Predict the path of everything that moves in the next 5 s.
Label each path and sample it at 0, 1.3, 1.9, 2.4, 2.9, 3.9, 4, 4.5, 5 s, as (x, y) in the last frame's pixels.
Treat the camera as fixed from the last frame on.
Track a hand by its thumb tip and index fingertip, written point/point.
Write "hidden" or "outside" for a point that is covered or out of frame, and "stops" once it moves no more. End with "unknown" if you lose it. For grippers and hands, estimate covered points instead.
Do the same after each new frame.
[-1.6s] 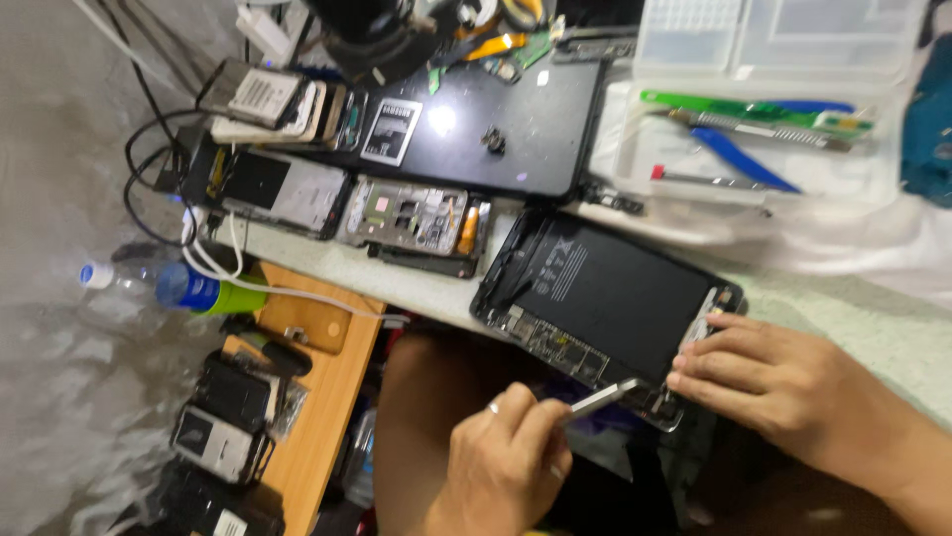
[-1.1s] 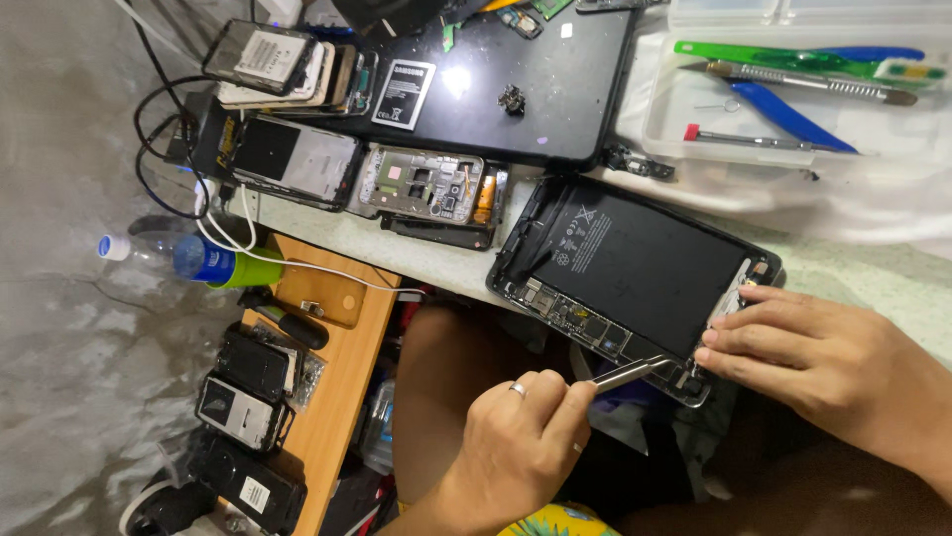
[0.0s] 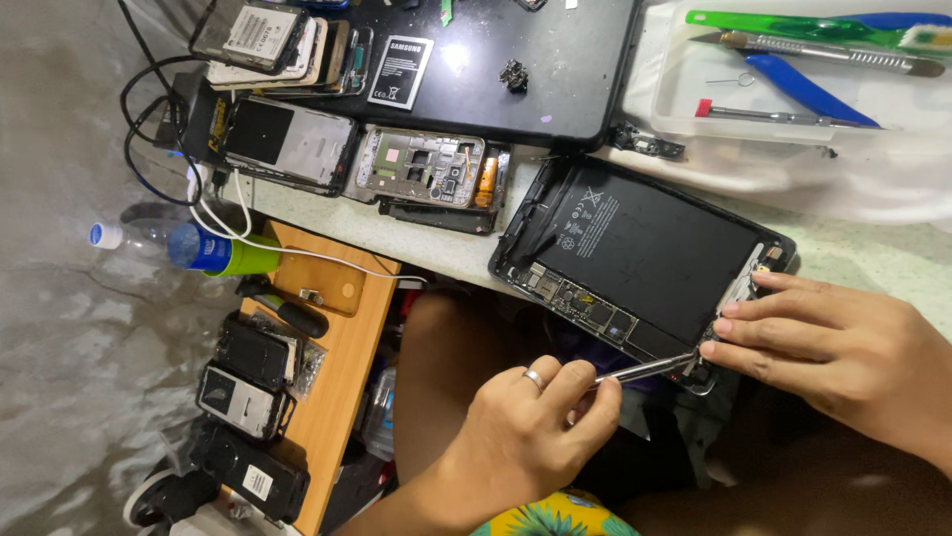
opened black tablet: (644, 271) (644, 253) (645, 254) (648, 252) (660, 254) (657, 256) (659, 257) (649, 257) (649, 252)
curved metal tweezers: (637, 372) (647, 310) (651, 318) (662, 291) (676, 276) (669, 284) (670, 286) (700, 336) (646, 318)
left hand: (590, 403)/(607, 381) (593, 323)/(611, 304) (600, 327)/(615, 313) (619, 287)/(629, 275) (642, 266)/(649, 255) (639, 285)/(641, 266) (638, 286)/(638, 269) (678, 380)/(647, 377) (618, 330)/(606, 319)
right hand: (757, 365)/(707, 341) (789, 320)/(734, 301) (790, 326)/(737, 302) (790, 322)/(738, 301) (793, 326)/(739, 299) (803, 328)/(738, 300) (805, 327)/(737, 300) (820, 335)/(741, 301) (746, 369)/(723, 305)

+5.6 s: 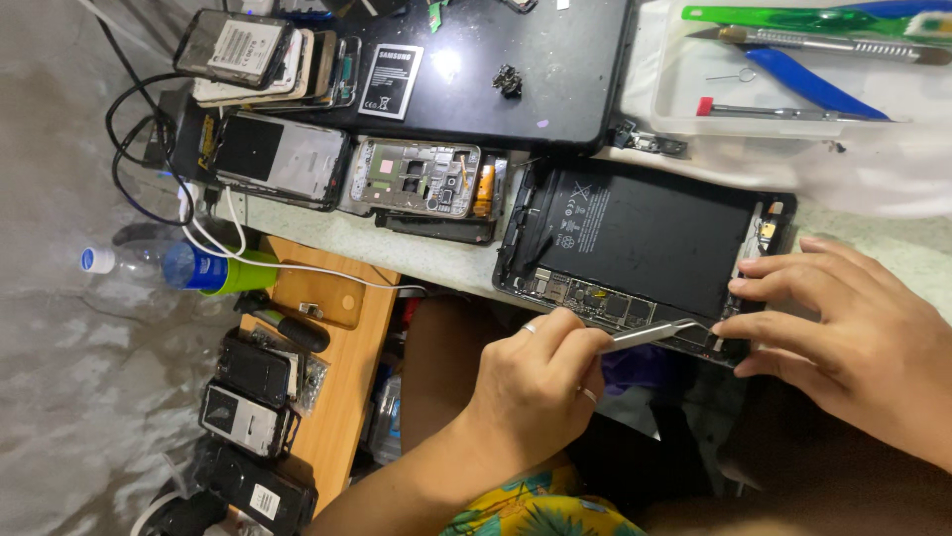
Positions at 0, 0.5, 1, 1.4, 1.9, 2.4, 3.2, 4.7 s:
opened black tablet: (644, 259) (645, 259) (643, 259) (643, 262) (645, 263) (643, 258) (645, 257) (667, 254)
curved metal tweezers: (640, 337) (644, 346) (643, 341) (640, 347) (639, 343) (718, 428) (670, 344) (639, 198)
left hand: (590, 357)/(602, 341) (593, 365)/(611, 350) (596, 361)/(613, 343) (596, 363)/(608, 355) (582, 359)/(599, 348) (682, 387)/(683, 334) (664, 361)/(664, 345) (608, 230)/(603, 210)
right hand: (745, 367)/(728, 323) (746, 369)/(731, 323) (745, 370)/(729, 321) (743, 372)/(728, 326) (744, 374)/(732, 329) (747, 369)/(737, 322) (751, 369)/(750, 314) (755, 370)/(743, 321)

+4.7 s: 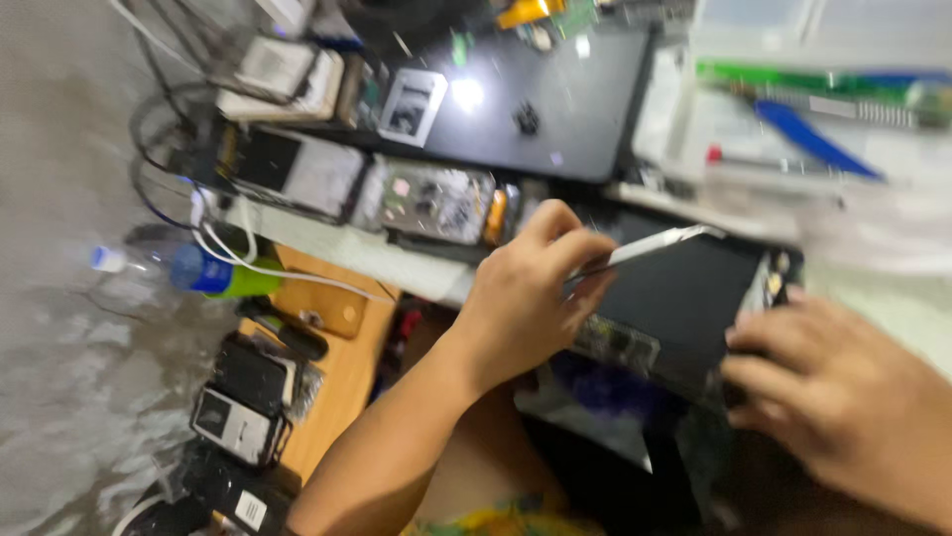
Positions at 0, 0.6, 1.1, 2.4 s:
opened black tablet: (662, 298) (642, 297) stops
curved metal tweezers: (637, 249) (622, 391) (635, 395) (654, 403)
left hand: (607, 276)/(602, 257) (591, 406)/(590, 393) (601, 412)/(599, 407) (617, 410)/(620, 411)

